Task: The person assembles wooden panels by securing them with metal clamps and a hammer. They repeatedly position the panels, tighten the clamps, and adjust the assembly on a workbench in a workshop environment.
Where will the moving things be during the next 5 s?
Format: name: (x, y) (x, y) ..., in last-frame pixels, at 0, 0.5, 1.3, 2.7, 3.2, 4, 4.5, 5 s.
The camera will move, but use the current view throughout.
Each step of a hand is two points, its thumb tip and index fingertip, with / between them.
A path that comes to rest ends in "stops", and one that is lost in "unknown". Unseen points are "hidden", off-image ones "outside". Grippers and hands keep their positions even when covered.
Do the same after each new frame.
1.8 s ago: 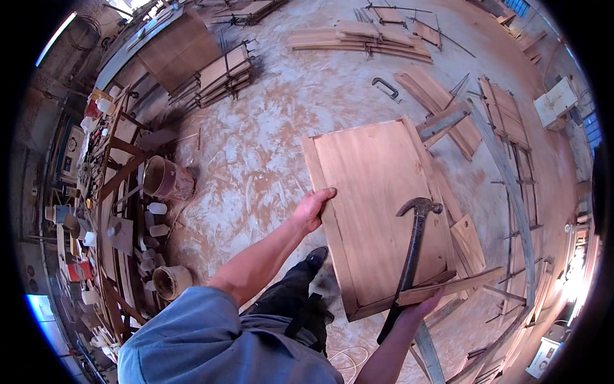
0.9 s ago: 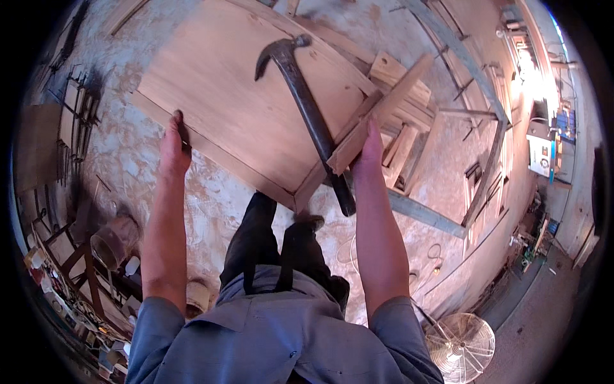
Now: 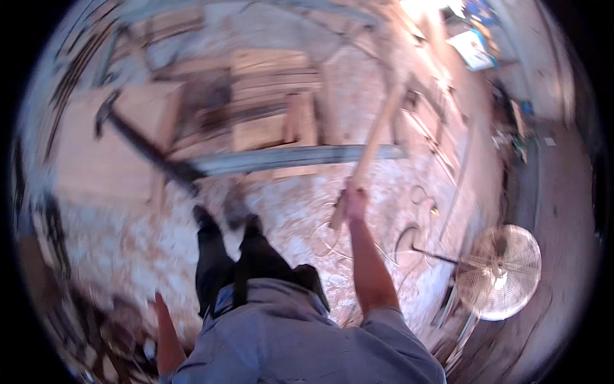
narrow wooden strip: (369, 154) (354, 148) (334, 154) (334, 154) (332, 150) (207, 226) (97, 220) (89, 237)
left hand: (157, 291)/(148, 293) (148, 277)/(145, 280) (172, 302)/(163, 303) (162, 319)/(163, 318) (164, 311)/(164, 311) (148, 314)/(150, 315) (150, 318)/(154, 321) (151, 322)/(154, 323)
right hand: (349, 180)/(345, 189) (349, 156)/(344, 167) (362, 177)/(358, 180) (331, 177)/(328, 179) (331, 168)/(323, 176) (254, 191)/(241, 194) (118, 190)/(120, 177) (107, 209)/(107, 194)

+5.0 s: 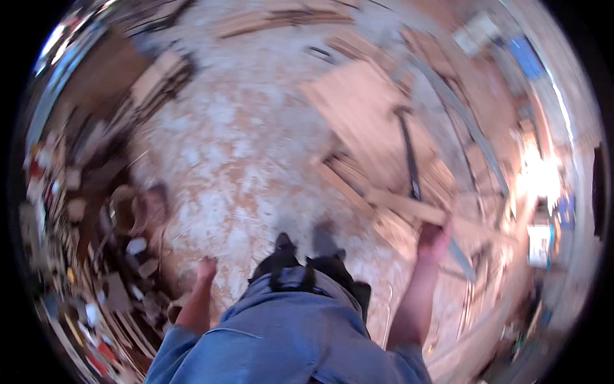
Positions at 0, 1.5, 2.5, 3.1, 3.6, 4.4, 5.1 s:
narrow wooden strip: (441, 219) (397, 102) (258, 34) (249, 67) (236, 104) (233, 98) (234, 98)
cigarette: hidden hidden hidden (203, 111) (208, 119) stops
left hand: (214, 257)/(210, 258) (204, 198)/(199, 203) (174, 151)/(172, 160) (214, 115)/(208, 113) (212, 123)/(211, 120) stops
right hand: (450, 217)/(444, 202) (409, 108)/(403, 111) (274, 62)/(278, 65) (258, 95)/(264, 99) (242, 130)/(249, 135) (237, 121)/(247, 124) (237, 120)/(246, 124)

